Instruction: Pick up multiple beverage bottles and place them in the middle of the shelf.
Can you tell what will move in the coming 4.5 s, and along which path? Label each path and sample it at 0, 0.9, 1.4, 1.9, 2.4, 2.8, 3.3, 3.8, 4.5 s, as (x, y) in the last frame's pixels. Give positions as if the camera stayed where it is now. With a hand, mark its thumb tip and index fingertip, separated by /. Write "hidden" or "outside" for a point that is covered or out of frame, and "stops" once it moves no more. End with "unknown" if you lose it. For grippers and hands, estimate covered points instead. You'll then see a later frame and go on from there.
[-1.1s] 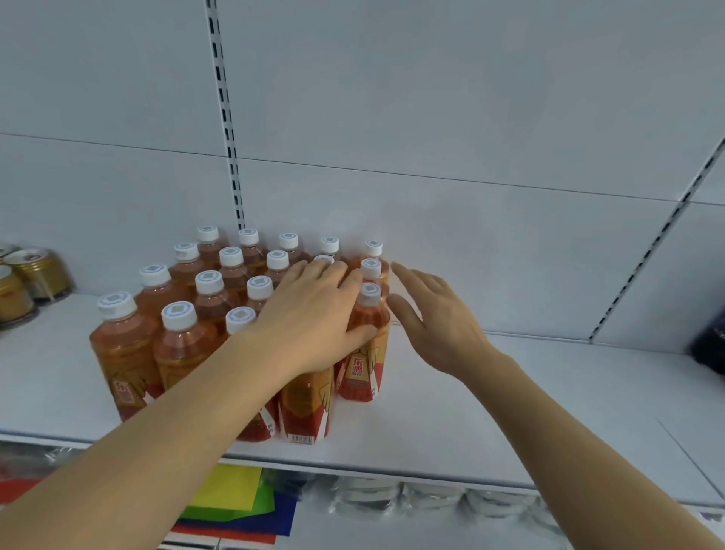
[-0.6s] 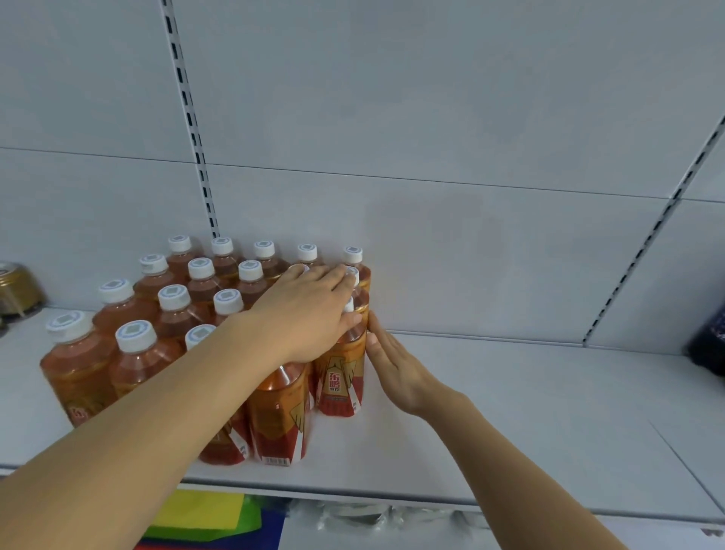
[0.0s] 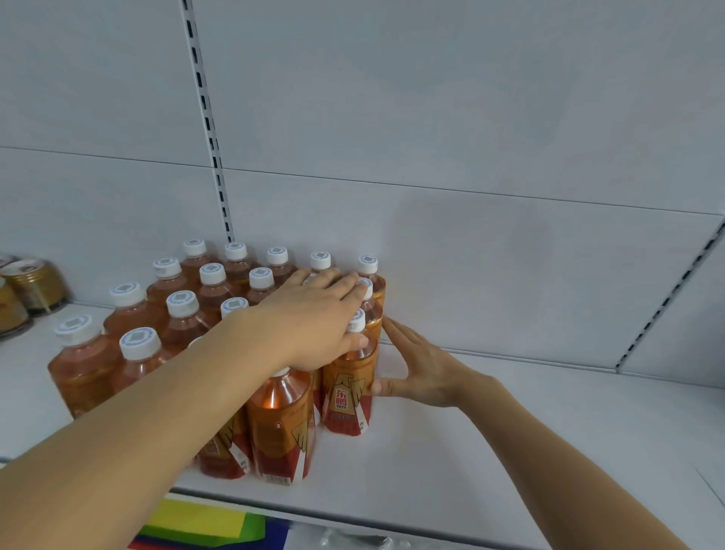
left hand: (368, 332)/(368, 276) (309, 373)/(302, 271) (225, 424)/(237, 311) (173, 418)/(177, 282) (176, 418)/(190, 291) (224, 405)/(247, 337) (230, 411)/(259, 327) (227, 418)/(250, 318) (153, 414)/(147, 285)
right hand: (364, 386)/(374, 311) (339, 376)/(359, 294) (272, 434)/(297, 320) (201, 435)/(229, 314) (247, 351)/(282, 325) (292, 375)/(291, 341) (270, 432)/(288, 332) (278, 440)/(288, 328) (172, 430)/(207, 308)

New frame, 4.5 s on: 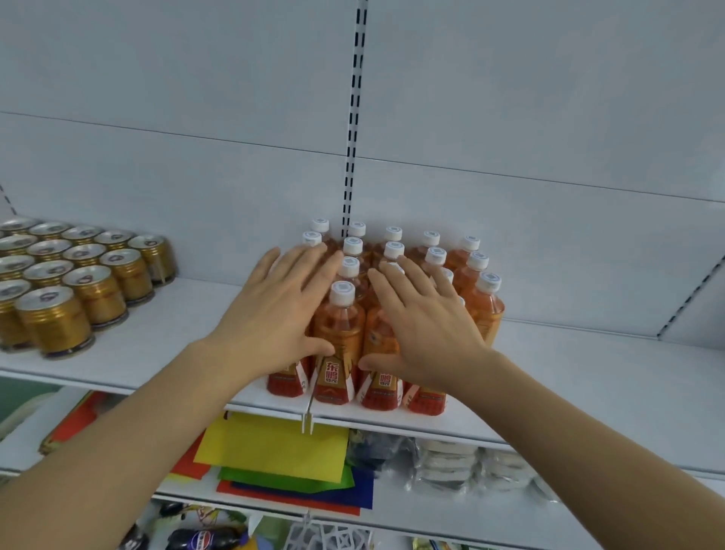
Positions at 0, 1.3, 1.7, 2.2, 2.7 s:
left hand: (339, 352)/(337, 249) (269, 309)/(282, 281) (287, 253)/(327, 264) (310, 255)/(318, 236) (307, 260)/(309, 238)
right hand: (360, 363)/(376, 270) (276, 339)/(296, 249) (272, 338)/(291, 245) (270, 331)/(287, 245) (269, 331)/(287, 247)

